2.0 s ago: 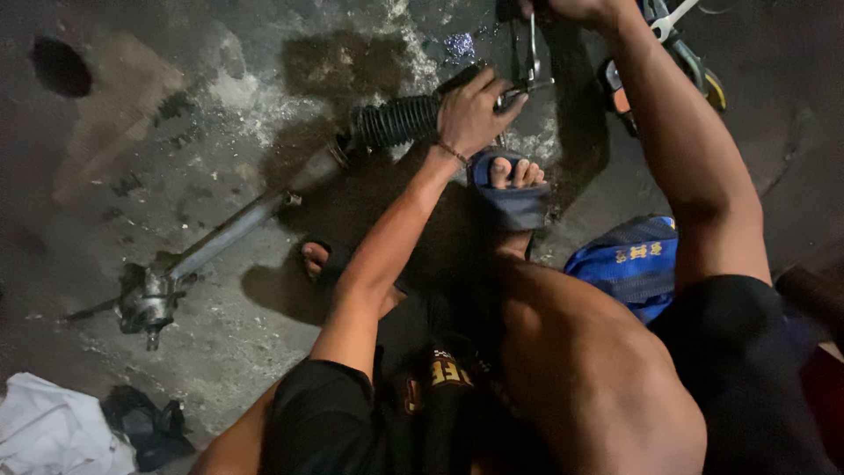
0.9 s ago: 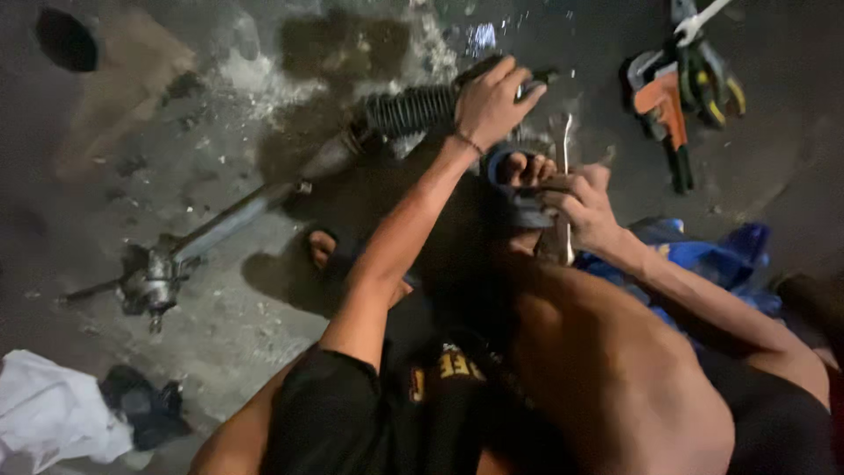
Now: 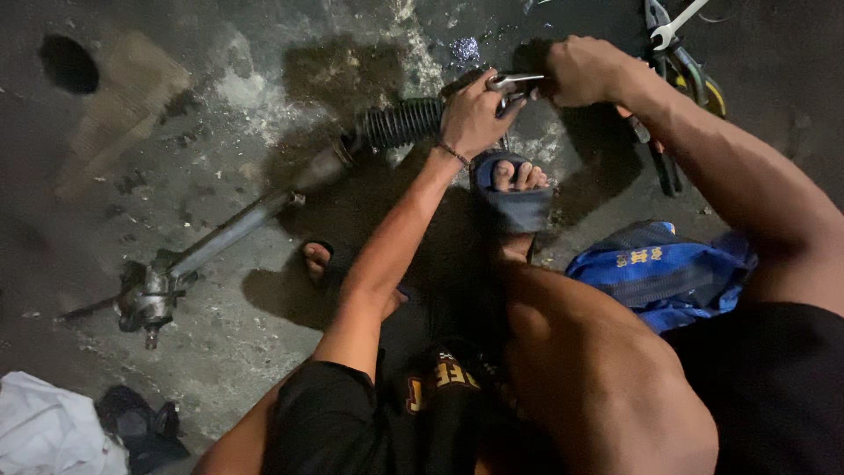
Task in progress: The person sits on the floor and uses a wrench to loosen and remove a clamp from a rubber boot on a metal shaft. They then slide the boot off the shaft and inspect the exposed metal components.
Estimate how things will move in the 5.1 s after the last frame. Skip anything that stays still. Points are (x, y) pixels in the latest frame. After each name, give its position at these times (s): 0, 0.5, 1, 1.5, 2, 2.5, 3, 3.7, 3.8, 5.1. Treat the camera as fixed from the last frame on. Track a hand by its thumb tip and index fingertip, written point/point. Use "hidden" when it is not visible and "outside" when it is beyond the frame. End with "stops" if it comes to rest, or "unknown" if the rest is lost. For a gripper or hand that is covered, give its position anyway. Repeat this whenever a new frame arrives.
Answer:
silver combination wrench: (551, 78) (567, 80) (541, 73) (540, 85) (536, 70) (507, 69) (506, 69) (503, 68) (498, 68) outside
steering rack with black rubber boot: (326, 164) (324, 164) (322, 162) (323, 168) (321, 166) (306, 168) (308, 170) (307, 165) (308, 165) (316, 162)
left hand: (521, 104)/(509, 94) (516, 102)/(501, 93) (516, 103)/(506, 87) (517, 102)/(509, 85) (514, 102)/(504, 87) (500, 97)/(490, 83) (499, 96)/(490, 84) (503, 98)/(492, 84) (503, 98)/(494, 83) (517, 94)/(507, 80)
right hand: (551, 95)/(564, 81) (543, 102)/(567, 86) (534, 93)/(552, 91) (536, 100)/(546, 84) (527, 91)/(539, 79) (512, 94)/(514, 87) (510, 89)/(516, 80) (508, 100)/(509, 100) (504, 97)/(510, 95) outside

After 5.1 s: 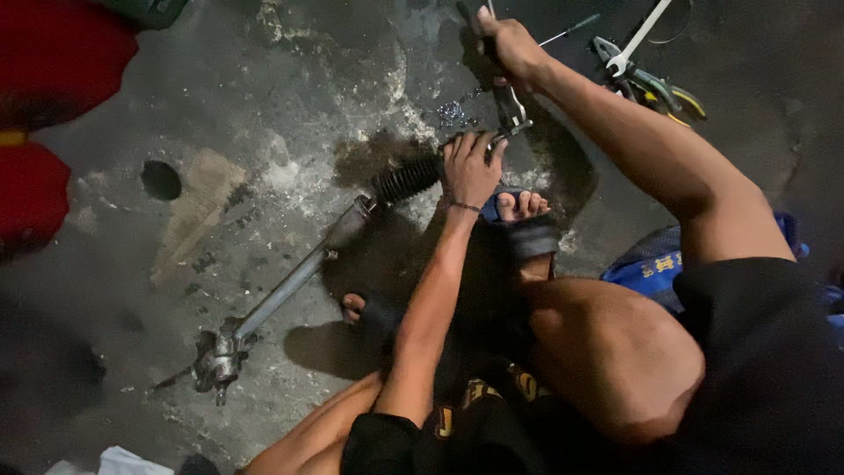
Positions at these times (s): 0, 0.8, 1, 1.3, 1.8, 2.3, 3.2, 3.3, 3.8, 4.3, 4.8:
silver combination wrench: (502, 63) (482, 69) (495, 70) (537, 181) (569, 214) (551, 75) (509, 83) (511, 82) (501, 87) (532, 88) (580, 110)
steering rack with black rubber boot: (343, 228) (346, 228) (346, 227) (347, 228) (348, 229) (347, 226) (346, 229) (347, 228) (348, 230) (356, 236) (361, 225)
left hand: (504, 143)/(493, 133) (506, 144)/(496, 136) (506, 148)/(495, 140) (507, 145)/(496, 135) (511, 143)/(500, 136) (507, 144)/(497, 137) (505, 146)/(496, 136) (506, 146)/(497, 136) (505, 150)/(495, 135) (461, 185)/(439, 147) (528, 166)/(506, 166)
right hand: (486, 10)/(485, 52) (460, 53)/(475, 71) (484, 77)/(492, 83) (532, 187)/(529, 172) (569, 215)/(566, 199) (568, 51)/(559, 55) (505, 54)/(489, 54) (512, 51)/(490, 52) (485, 60)/(479, 60) (513, 95)/(529, 99) (547, 113)/(558, 113)

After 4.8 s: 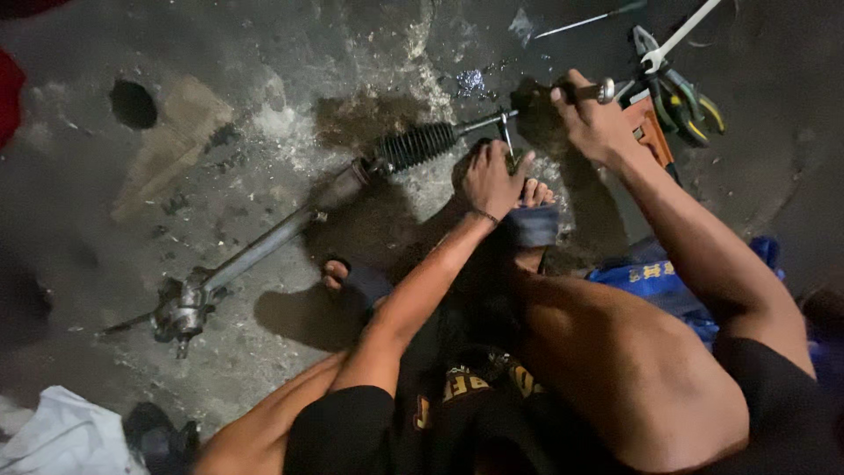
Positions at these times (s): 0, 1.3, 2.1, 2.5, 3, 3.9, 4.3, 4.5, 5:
silver combination wrench: (591, 92) (524, 48) (582, 65) (539, 92) (538, 82) (533, 104) (546, 108) (537, 93) (544, 101)
left hand: (526, 146)/(502, 143) (487, 111)/(501, 130) (487, 110)/(510, 133) (487, 112)/(506, 117) (486, 113)/(507, 118) (488, 113)/(502, 129) stops
right hand: (556, 91)/(567, 92) (521, 29)/(517, 25) (569, 74)/(585, 68) (543, 102)/(548, 103) (535, 107)/(544, 108) (539, 113)/(556, 101) (543, 125)/(558, 108) (536, 113)/(557, 104) (544, 119)/(565, 111)

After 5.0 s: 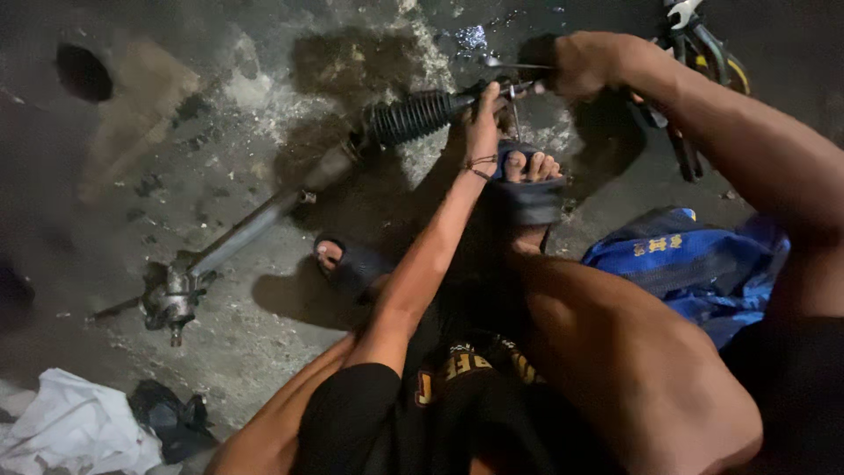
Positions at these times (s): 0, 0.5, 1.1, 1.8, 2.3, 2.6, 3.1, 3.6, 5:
right hand: (554, 88)/(577, 79) (548, 96)/(573, 85) (567, 78)/(584, 59) (558, 87)/(573, 66) (555, 93)/(583, 74) (558, 94)/(573, 70) (564, 88)/(573, 69) (561, 87)/(574, 67) (561, 81)/(590, 59)

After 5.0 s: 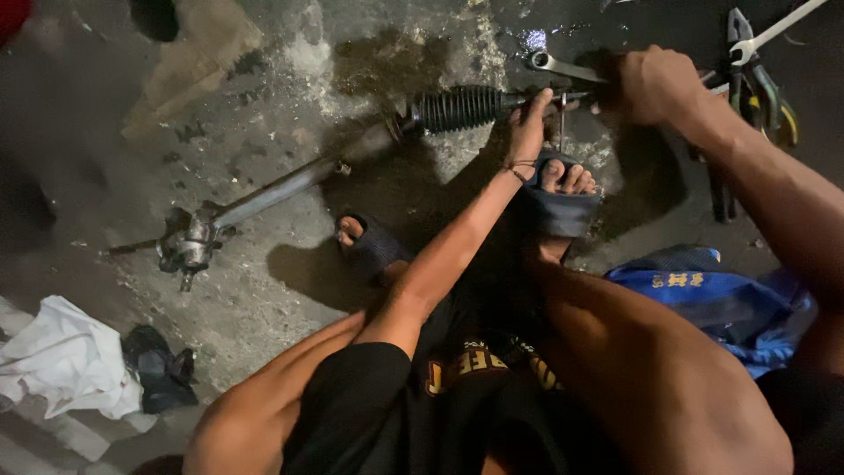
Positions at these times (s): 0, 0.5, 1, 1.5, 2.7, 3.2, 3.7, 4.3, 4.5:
silver combination wrench: (612, 79) (619, 84) (611, 83) (606, 87) (604, 85) (599, 75) (603, 81) (591, 82) (592, 80)
right hand: (606, 103)/(638, 86) (629, 89)/(646, 97) (611, 88)/(632, 79) (604, 101)/(613, 62) (599, 108)/(626, 90) (604, 103)/(616, 76) (606, 98)/(601, 57) (609, 105)/(619, 87) (604, 96)/(616, 85)

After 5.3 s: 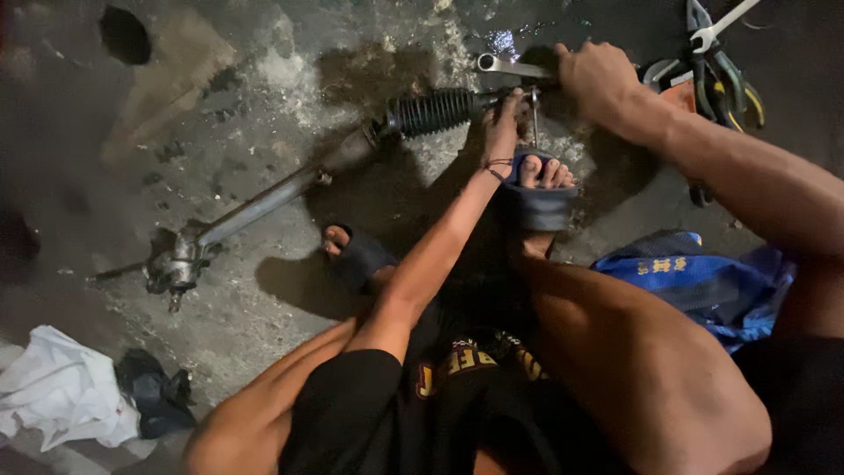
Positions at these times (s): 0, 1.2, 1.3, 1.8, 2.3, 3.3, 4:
right hand: (581, 89)/(567, 49) (570, 86)/(568, 68) (573, 81)/(574, 69) (575, 85)/(568, 57) (570, 94)/(562, 54) (573, 87)/(571, 65) (576, 90)/(586, 72)

